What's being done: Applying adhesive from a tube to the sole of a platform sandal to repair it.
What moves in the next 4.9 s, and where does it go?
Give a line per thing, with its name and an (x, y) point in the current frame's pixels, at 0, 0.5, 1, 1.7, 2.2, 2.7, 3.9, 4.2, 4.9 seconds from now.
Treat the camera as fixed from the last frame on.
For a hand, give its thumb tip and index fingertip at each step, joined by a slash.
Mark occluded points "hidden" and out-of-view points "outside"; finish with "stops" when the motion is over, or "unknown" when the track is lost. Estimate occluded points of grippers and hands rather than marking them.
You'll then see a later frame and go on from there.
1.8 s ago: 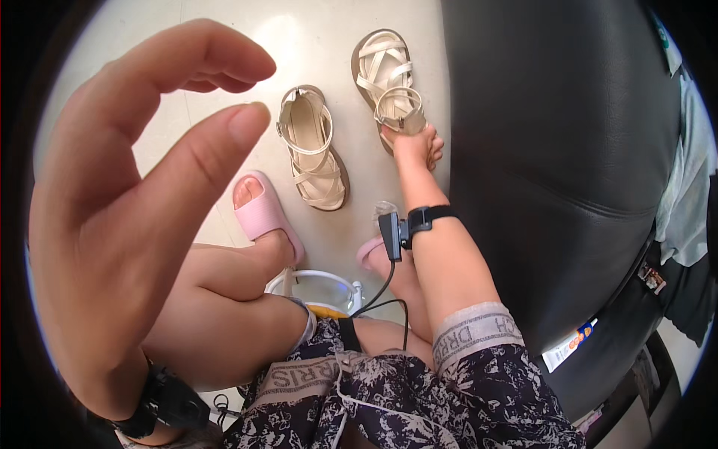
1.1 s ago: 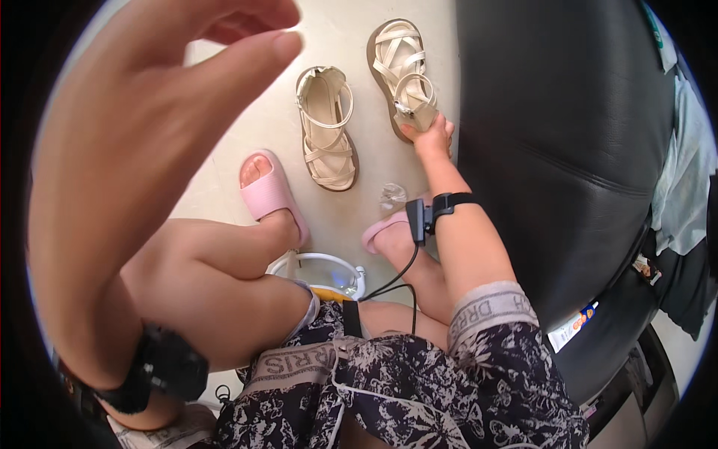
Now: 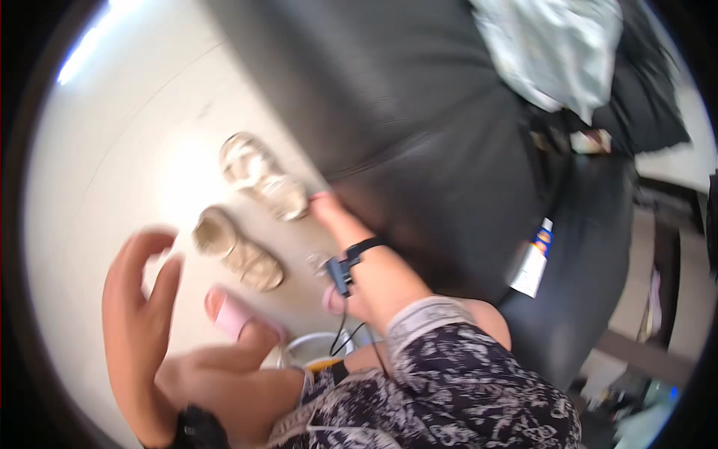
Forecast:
cream strappy platform sandal: (263, 176) (265, 177) (274, 218) stops
cream strappy platform sandal: (239, 249) (239, 249) (239, 249) (239, 249) (239, 249) (240, 256) (294, 372) (259, 354) (321, 300)
left hand: (170, 265)/(164, 242) (160, 264)/(158, 246) (201, 231)/(196, 214) (209, 241)/(207, 242) (206, 237)/(203, 235) (217, 261)/(219, 251) (185, 395)/(248, 371) (169, 440)/(239, 380) (345, 406)/(225, 286)
right hand: (312, 200)/(310, 201) (280, 206)/(294, 201) (289, 192)/(296, 207) (361, 293)/(363, 282) (431, 306)/(430, 265) (413, 309)/(413, 268) (331, 328)/(323, 257) (271, 359)/(248, 328) (345, 385)/(314, 338)

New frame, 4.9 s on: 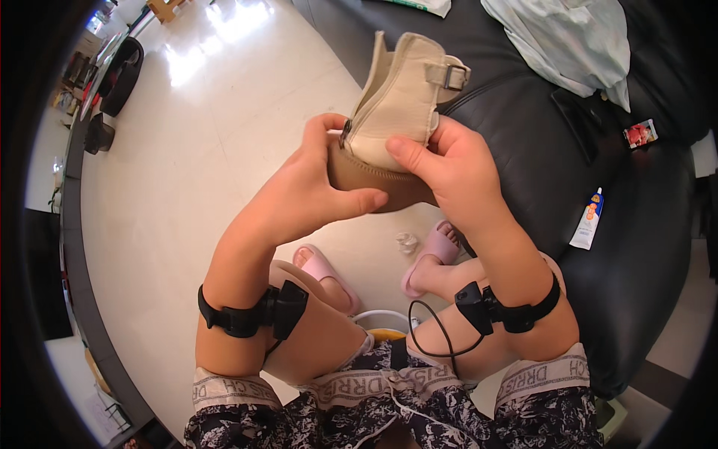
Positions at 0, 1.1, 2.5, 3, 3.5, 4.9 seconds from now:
cream strappy platform sandal: (395, 129) (449, 113) (484, 130) (430, 93) (322, 152) (376, 238)
blue and white adhesive tube: (588, 220) (588, 220) (577, 207) (562, 132) (458, 145) (419, 196)
small white tube cap: (599, 191) (599, 191) (597, 183) (568, 64) (432, 78) (371, 173)
left hand: (391, 195)/(346, 124) (430, 239)/(351, 105) (481, 195)/(467, 111) (382, 101)/(369, 57) (312, 164)/(296, 147) (365, 171)/(363, 166)
right hand: (394, 138)/(386, 128) (424, 156)/(428, 131) (578, 209)/(579, 204) (566, 129)/(553, 115) (447, 135)/(433, 134) (401, 216)/(401, 205)

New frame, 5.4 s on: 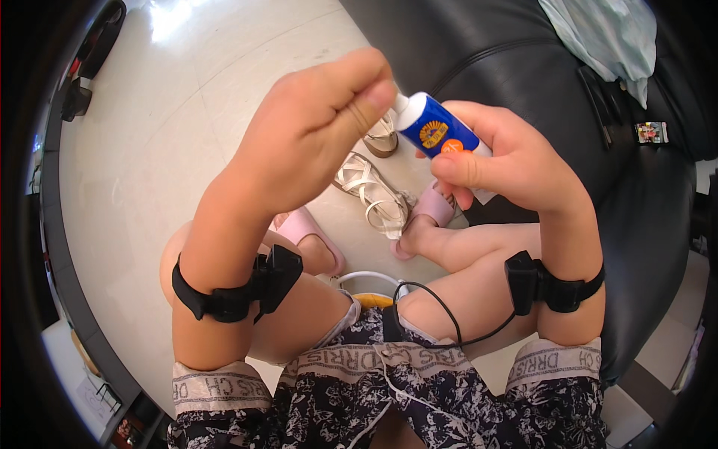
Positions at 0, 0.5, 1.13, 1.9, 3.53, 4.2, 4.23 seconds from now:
blue and white adhesive tube: (445, 140) (446, 110) (436, 124) (433, 123) (454, 165) stops
small white tube cap: (396, 101) (409, 72) hidden hidden hidden hidden hidden
left hand: (391, 90)/(371, 106) (406, 50)/(385, 84) (410, 74)/(375, 105) (412, 65)/(372, 102) (410, 75)/(372, 104) (407, 60)/(376, 98) (407, 64)/(375, 100)
right hand: (430, 169)/(421, 156) (432, 136)/(429, 122) (424, 147)/(436, 133) (419, 149)/(425, 138) (437, 125)/(419, 160) (430, 138)/(405, 154) (429, 138)/(406, 155)

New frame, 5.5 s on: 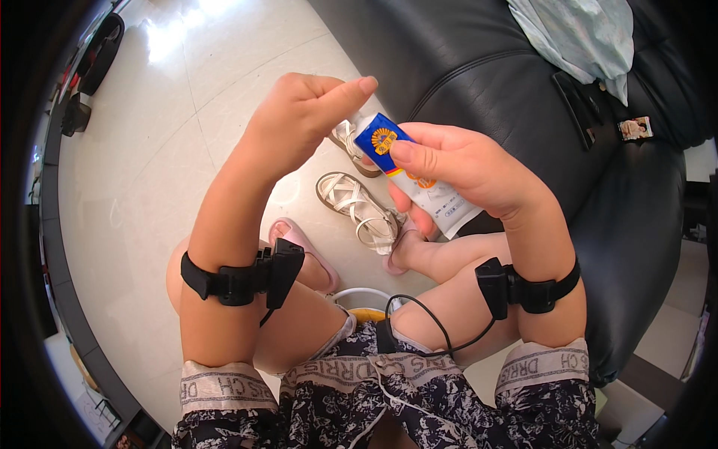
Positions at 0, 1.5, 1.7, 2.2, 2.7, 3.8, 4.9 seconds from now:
blue and white adhesive tube: (414, 173) (419, 181) (416, 180) (408, 178) (392, 156) (416, 139) (405, 138)
small white tube cap: hidden (353, 116) (342, 117) hidden hidden (277, 95) (293, 65)
left hand: (372, 83)/(340, 130) (354, 96)/(339, 115) (339, 100)/(323, 120) (343, 97)/(325, 128) (351, 72)/(320, 117) (273, 73)/(273, 114) (306, 66)/(301, 71)
right hand: (395, 149)/(382, 167) (392, 153)/(388, 179) (387, 154)/(384, 177) (381, 153)/(381, 180) (377, 143)/(371, 154) (403, 149)/(399, 137) (404, 160)/(390, 138)

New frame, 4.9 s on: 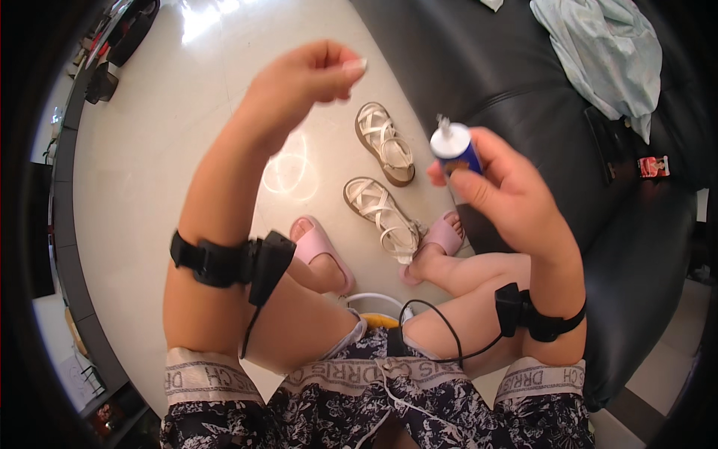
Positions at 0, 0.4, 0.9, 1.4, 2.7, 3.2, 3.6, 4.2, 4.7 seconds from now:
blue and white adhesive tube: (457, 156) (514, 138) (493, 138) (485, 134) (610, 138) (578, 136) (536, 124) (537, 130) (503, 157)
small white tube cap: (357, 65) (393, 45) (324, 202) (330, 184) (599, 211) stops
crumpled white wipe: (421, 228) (421, 228) (421, 228) hidden hidden (431, 225) (442, 215) (468, 195) (525, 144)
left hand: (368, 69)/(360, 72) (379, 49)/(378, 55) (324, 205)/(321, 201) (328, 186)/(327, 184) (548, 159)/(551, 148) (414, 222)/(412, 220) (422, 231)/(420, 221) (432, 181)/(436, 179) (446, 107)/(444, 87)
right hand: (455, 176)/(441, 153) (509, 138)/(497, 118) (489, 153)/(484, 135) (483, 151)/(480, 132) (601, 172)/(596, 168) (575, 139)/(572, 139) (534, 139)/(542, 144) (538, 147)/(539, 146) (496, 166)/(483, 166)

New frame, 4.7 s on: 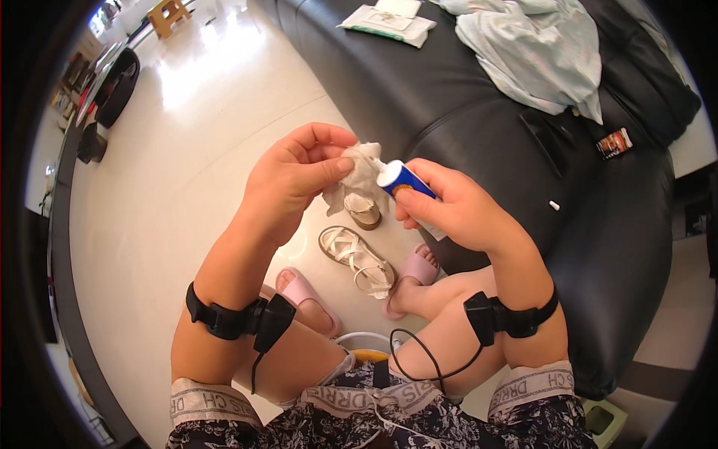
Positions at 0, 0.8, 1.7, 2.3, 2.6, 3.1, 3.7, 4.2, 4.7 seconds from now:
blue and white adhesive tube: (407, 185) (387, 253) (365, 205) (358, 207) (370, 204) (389, 197) (399, 201) (395, 202) (393, 201)
crumpled white wipe: (357, 177) (343, 213) (314, 214) (310, 188) (322, 188) (341, 186) (346, 216) (332, 228) (334, 227)
left hand: (347, 158)/(348, 141) (323, 233)/(321, 213) (322, 201)/(292, 191) (314, 168)/(278, 173) (317, 162)/(286, 166) (330, 177)/(337, 163) (341, 202)/(342, 190) (336, 204)/(335, 198) (330, 199)/(327, 199)
right hand: (398, 195)/(395, 197) (358, 238)/(355, 254) (370, 211)/(377, 193) (351, 234)/(364, 204) (350, 237)/(358, 204) (367, 224)/(372, 194) (396, 207)/(390, 178) (414, 205)/(394, 173) (409, 201)/(390, 169)

